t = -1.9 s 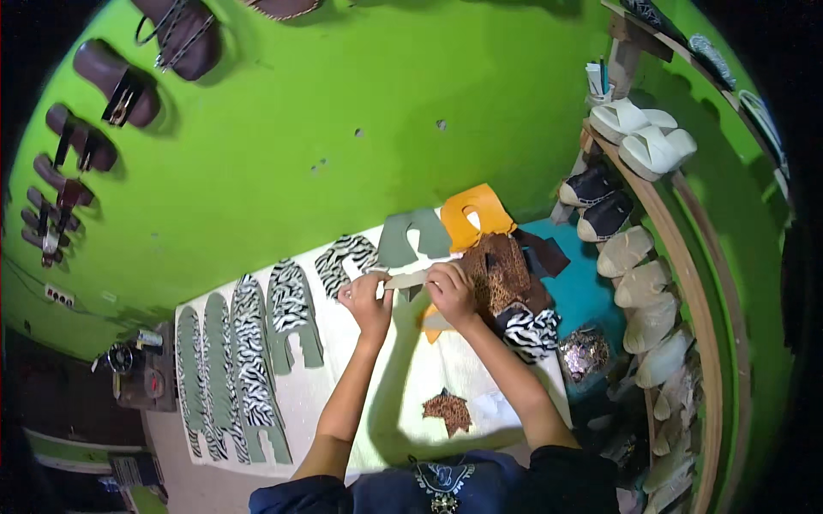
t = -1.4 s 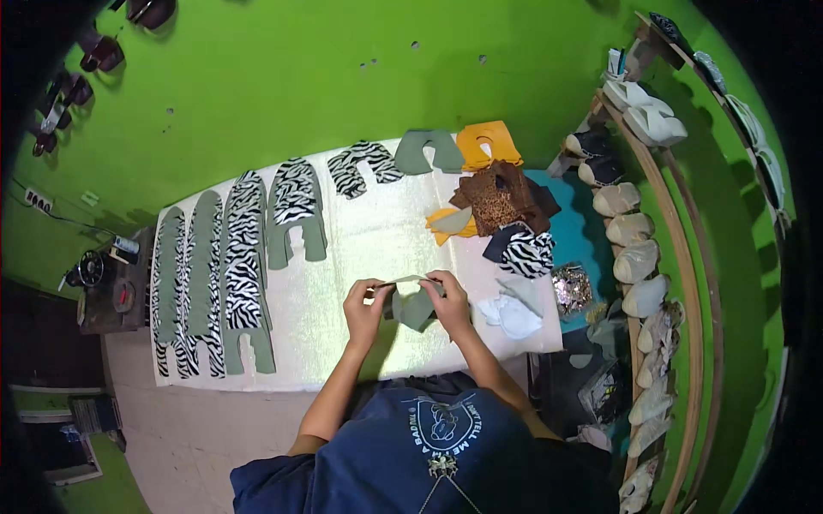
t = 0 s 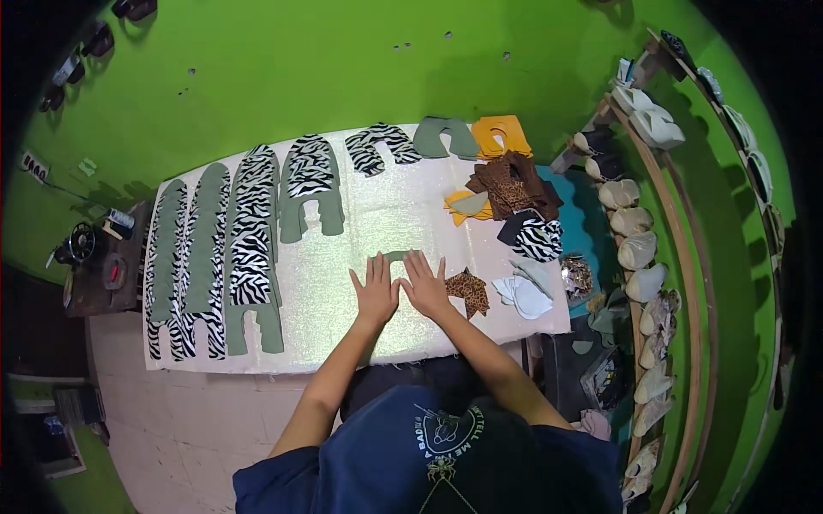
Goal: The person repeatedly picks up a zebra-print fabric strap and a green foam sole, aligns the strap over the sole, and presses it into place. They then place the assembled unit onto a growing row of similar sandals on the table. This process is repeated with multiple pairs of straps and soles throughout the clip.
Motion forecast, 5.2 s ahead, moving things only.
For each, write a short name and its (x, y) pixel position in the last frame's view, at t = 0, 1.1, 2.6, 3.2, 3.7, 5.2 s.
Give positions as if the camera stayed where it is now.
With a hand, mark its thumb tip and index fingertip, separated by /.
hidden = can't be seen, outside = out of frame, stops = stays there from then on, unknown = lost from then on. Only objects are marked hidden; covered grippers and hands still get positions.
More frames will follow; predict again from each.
zebra-print fabric strap: hidden (535, 241) (503, 246) (404, 249) (398, 246) (396, 245)
left hand: (396, 281)/(386, 259) (501, 248)/(504, 231) (479, 246)/(476, 242) (382, 249)/(381, 244) (382, 250)/(380, 244) (379, 254)/(375, 249)
right hand: (402, 280)/(407, 256) (525, 245)/(534, 236) (506, 254)/(508, 251) (414, 242)/(413, 239) (410, 239)/(408, 238) (407, 243)/(406, 240)

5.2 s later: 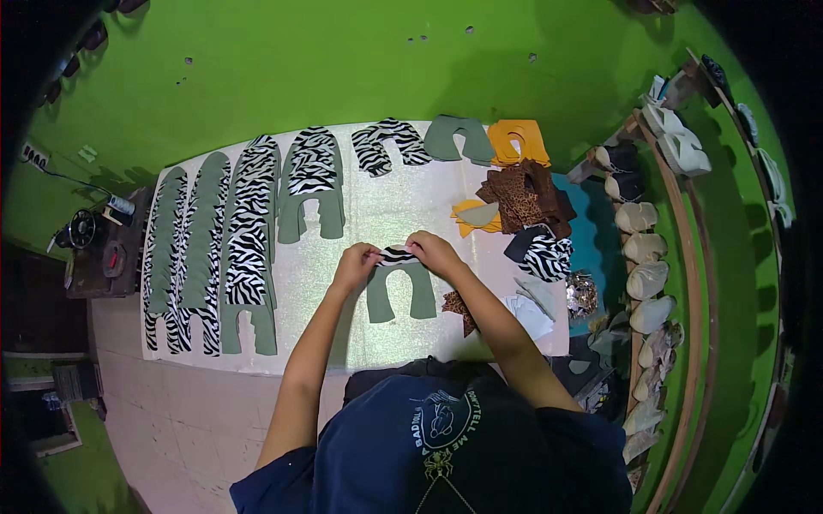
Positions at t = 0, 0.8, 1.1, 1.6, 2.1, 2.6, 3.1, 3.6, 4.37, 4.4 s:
left hand: (380, 258)/(377, 253) (381, 258)/(376, 254) (379, 259)/(375, 252) (410, 282)/(404, 256) (385, 286)/(378, 263) (391, 292)/(382, 261) (385, 289)/(379, 262) (389, 286)/(377, 259) (392, 300)/(378, 273) (393, 301)/(379, 275)
right hand: (410, 249)/(409, 246) (409, 251)/(410, 249) (409, 253)/(409, 249) (411, 256)/(408, 248) (410, 257)/(407, 247) (365, 286)/(366, 255) (396, 277)/(404, 249) (389, 279)/(403, 249) (397, 311)/(410, 277) (398, 312)/(412, 279)

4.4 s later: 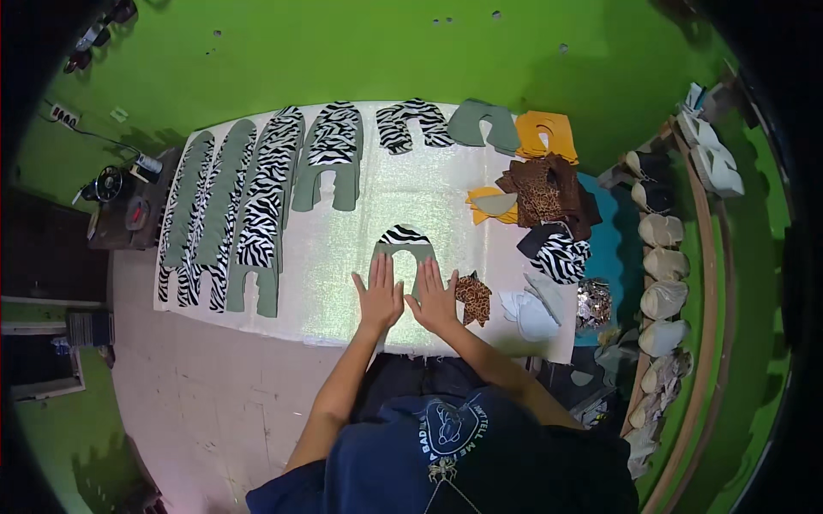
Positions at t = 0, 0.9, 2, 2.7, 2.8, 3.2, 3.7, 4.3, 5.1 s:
green U-shaped shoe piece: (404, 248) (409, 252) (311, 216) (317, 173) (321, 171) (325, 171) stops
zebra-print fabric strap: (404, 235) (401, 239) (328, 206) (328, 167) stops
left hand: (399, 281)/(388, 253) (378, 246)/(368, 244) (319, 219)/(319, 219) (320, 180)/(319, 180) stops
right hand: (403, 292)/(421, 260) (417, 249)/(423, 231) (356, 217)/(358, 210) (353, 177)/(359, 175) (356, 176)/(363, 175) (358, 173)/(367, 175) (358, 174)/(367, 176) (357, 175)/(369, 173) (359, 178)/(359, 173)

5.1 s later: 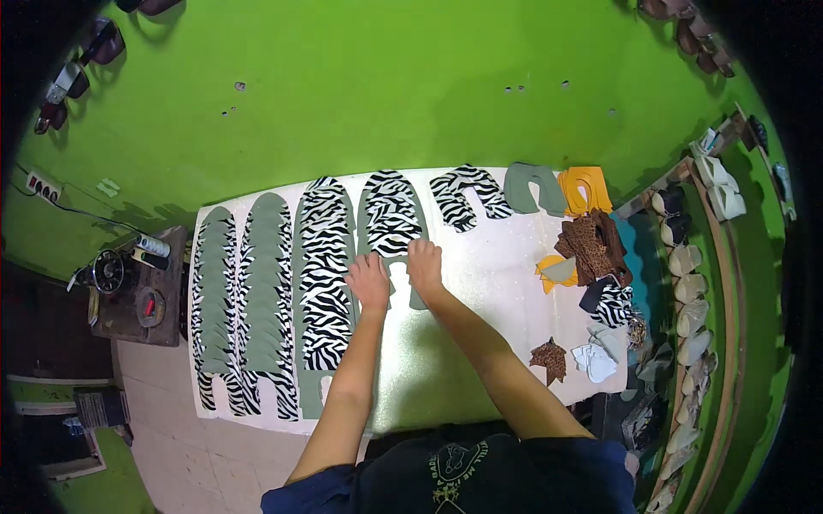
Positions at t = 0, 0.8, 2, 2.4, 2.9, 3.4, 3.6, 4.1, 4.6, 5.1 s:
green U-shaped shoe piece: (534, 177) (534, 177) (534, 177) (528, 178) (531, 184) (544, 216) (544, 256) (518, 356) (500, 312) (491, 309)
left hand: (379, 259)/(373, 258) (468, 262)/(462, 256) (506, 211)/(491, 196) (503, 213)/(489, 188) (507, 207)/(522, 167) (524, 214)/(532, 204) (518, 245)/(522, 238) (512, 345)/(512, 336) (496, 337)/(483, 315) (483, 359)/(476, 331)
right hand: (415, 254)/(415, 249) (482, 284)/(488, 271) (536, 206)/(545, 196) (534, 203)/(546, 193) (538, 204)/(538, 197) (556, 230)/(560, 228) (559, 265)/(564, 256) (523, 363)/(527, 348) (519, 353)/(529, 333) (498, 364)/(500, 341)

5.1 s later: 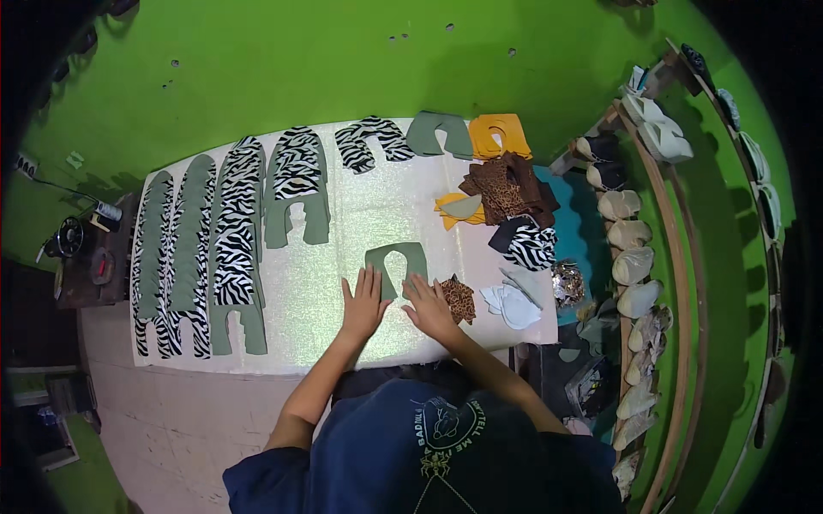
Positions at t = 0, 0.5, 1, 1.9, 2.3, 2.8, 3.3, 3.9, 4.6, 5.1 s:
zebra-print fabric strap: hidden hidden hidden (524, 257) (524, 259) (520, 262) (511, 258) (507, 250) (461, 238) (396, 244)
left hand: (389, 302)/(378, 271) (378, 289)/(379, 265) (457, 280)/(465, 263) (514, 262)/(524, 251) (517, 266)/(527, 250) (514, 264)/(526, 255) (502, 257)/(513, 253) (496, 237)/(499, 234) (444, 235)/(443, 237) (377, 246)/(374, 242)
right hand: (405, 307)/(406, 283) (410, 300)/(408, 284) (474, 282)/(476, 270) (524, 260)/(540, 259) (527, 260)/(534, 262) (510, 267)/(519, 264) (502, 277)/(515, 261) (500, 273)/(512, 258) (477, 248)/(478, 244) (414, 246)/(415, 243)

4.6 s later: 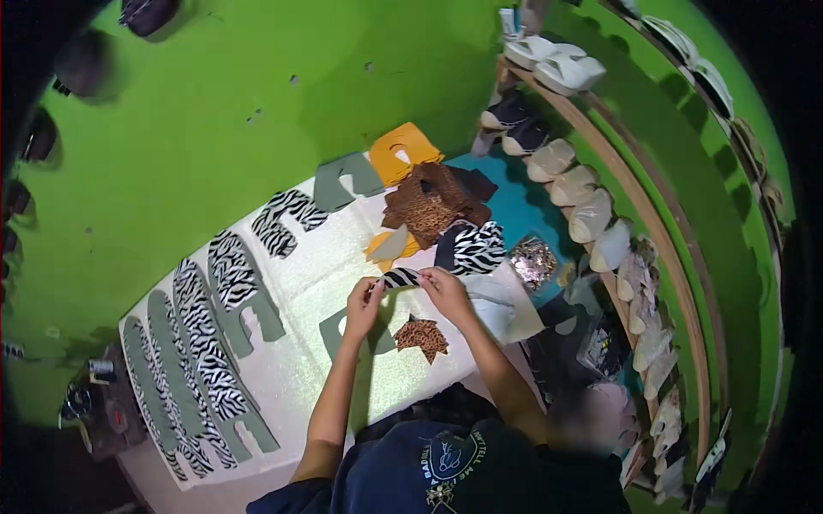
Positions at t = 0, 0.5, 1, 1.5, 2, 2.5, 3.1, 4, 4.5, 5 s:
zebra-print fabric strap: (401, 278) (344, 308) (343, 305) stops
left hand: (382, 284)/(383, 285) (330, 317)/(327, 314) (329, 315)/(327, 313) (328, 314)/(325, 314) (328, 315)/(325, 314) (327, 316)/(324, 315) (359, 324)/(349, 307) (346, 335)/(335, 315) (354, 322)/(342, 298) (345, 329)/(329, 309)
right hand: (420, 280)/(420, 275) (364, 302)/(365, 297) (364, 299)/(363, 295) (363, 297)/(363, 293) (362, 299)/(364, 294) (363, 300)/(364, 294) (363, 301)/(364, 290) (352, 326)/(347, 301) (351, 327)/(351, 299) (337, 332)/(339, 302)

